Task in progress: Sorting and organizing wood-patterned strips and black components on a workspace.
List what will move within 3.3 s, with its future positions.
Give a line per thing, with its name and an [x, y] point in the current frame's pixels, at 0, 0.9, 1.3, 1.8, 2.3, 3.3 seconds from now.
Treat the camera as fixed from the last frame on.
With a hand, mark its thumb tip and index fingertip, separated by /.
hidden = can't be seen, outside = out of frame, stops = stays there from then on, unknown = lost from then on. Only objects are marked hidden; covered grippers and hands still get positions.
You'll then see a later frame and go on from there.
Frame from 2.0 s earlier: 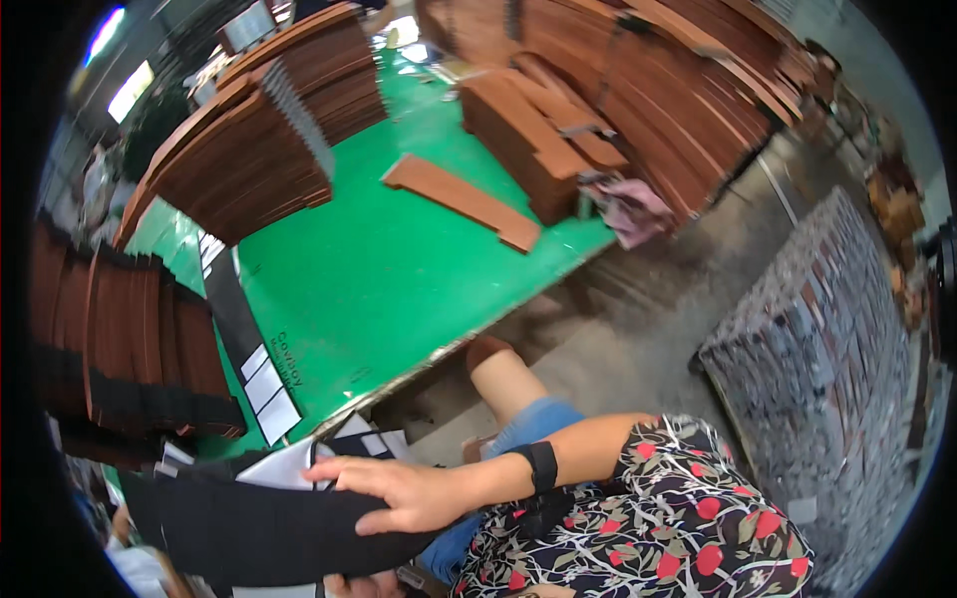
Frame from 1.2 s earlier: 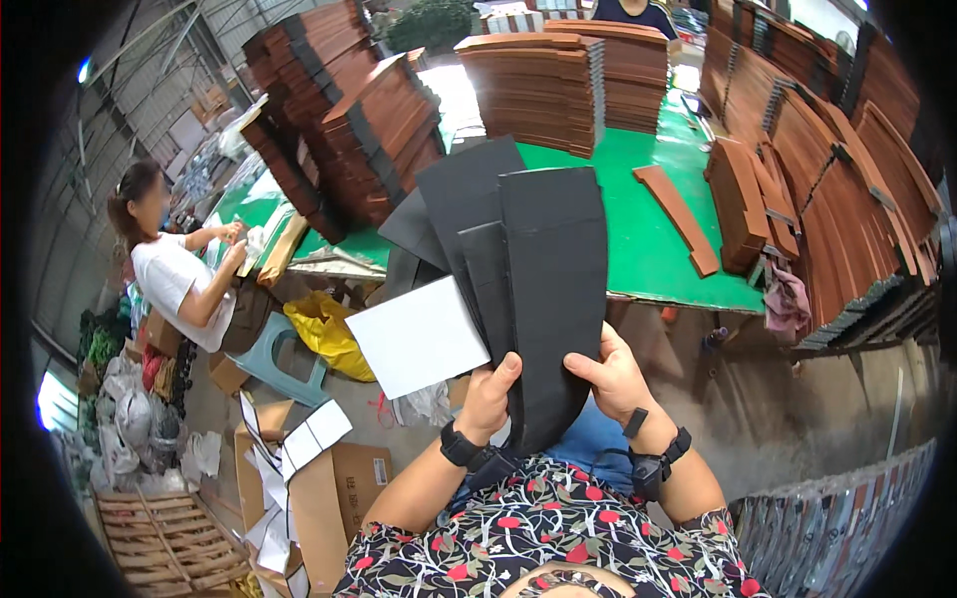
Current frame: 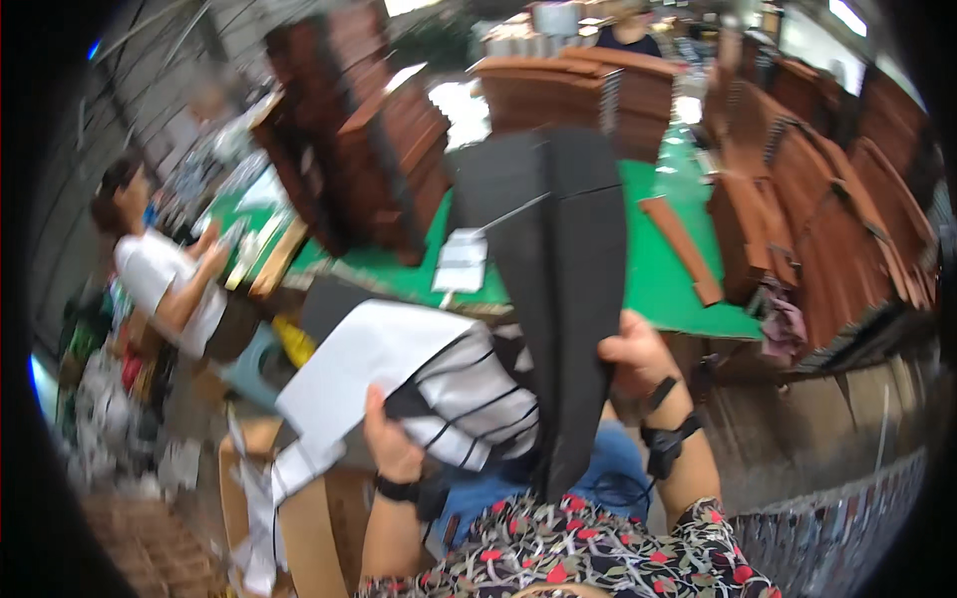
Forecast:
bunch of plain black foam strips: [561, 284] [821, 452] [817, 452] [824, 449] [745, 477] [701, 425]
white-backed strip with foam pieces: [374, 362] [451, 351] [491, 406] [443, 351] [447, 353] [390, 393]
black strips with segmented white backing: [471, 396] [477, 413] [445, 430] [456, 432] [451, 430] [428, 460]
left hand: [370, 389]/[388, 370] [380, 366]/[413, 353] [355, 375]/[373, 360] [356, 375]/[395, 361] [356, 374]/[392, 362] [337, 376]/[329, 375]
right hand: [604, 346]/[585, 303] [835, 478]/[847, 444] [848, 482]/[851, 453] [842, 471]/[846, 453] [748, 483]/[754, 476] [687, 393]/[677, 388]

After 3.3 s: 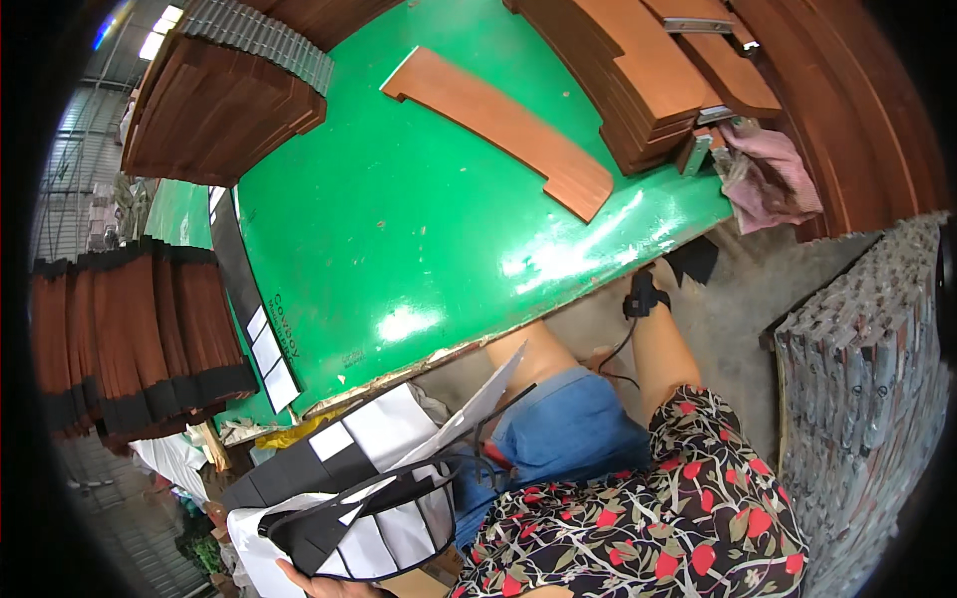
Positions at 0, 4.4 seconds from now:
bunch of plain black foam strips: [689, 260] [673, 311]
white-backed strip with foam pieces: [321, 511] [324, 422]
black strips with segmented white backing: [386, 535] [339, 539]
left hand: [277, 562]/[282, 533] [251, 537]/[263, 509]
right hand: [653, 228]/[639, 221] [659, 238]/[645, 241]

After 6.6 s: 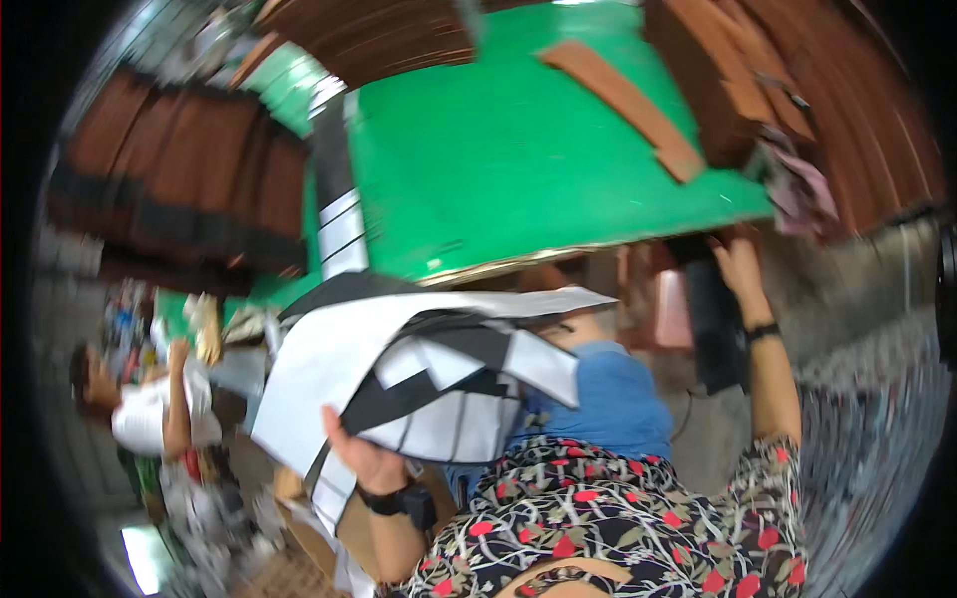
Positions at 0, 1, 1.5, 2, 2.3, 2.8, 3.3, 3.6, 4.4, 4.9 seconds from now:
white-backed strip with foam pieces: [359, 332] [369, 416] [371, 420] [358, 450] [362, 475] [394, 466] [409, 464] [423, 458] [434, 397] [431, 407]
black strips with segmented white backing: [446, 426] [354, 327] [358, 333] [420, 169] [364, 201] [355, 390] [392, 373] [425, 357] [847, 425] [765, 307]
left hand: [323, 408]/[340, 384] [356, 458]/[367, 420] [359, 455]/[364, 425] [357, 487]/[342, 456] [367, 505]/[346, 473] [424, 484]/[412, 447] [419, 476]/[416, 458] [419, 476]/[406, 441] [374, 437]/[370, 400] [360, 464]/[360, 427]
right hand: [713, 240]/[721, 225] [429, 367]/[426, 329] [451, 329]/[435, 316] [549, 272]/[532, 189] [484, 287]/[441, 259] [382, 428]/[381, 408] [411, 418]/[403, 388] [458, 372]/[440, 327] [878, 408]/[882, 366] [712, 283]/[711, 277]

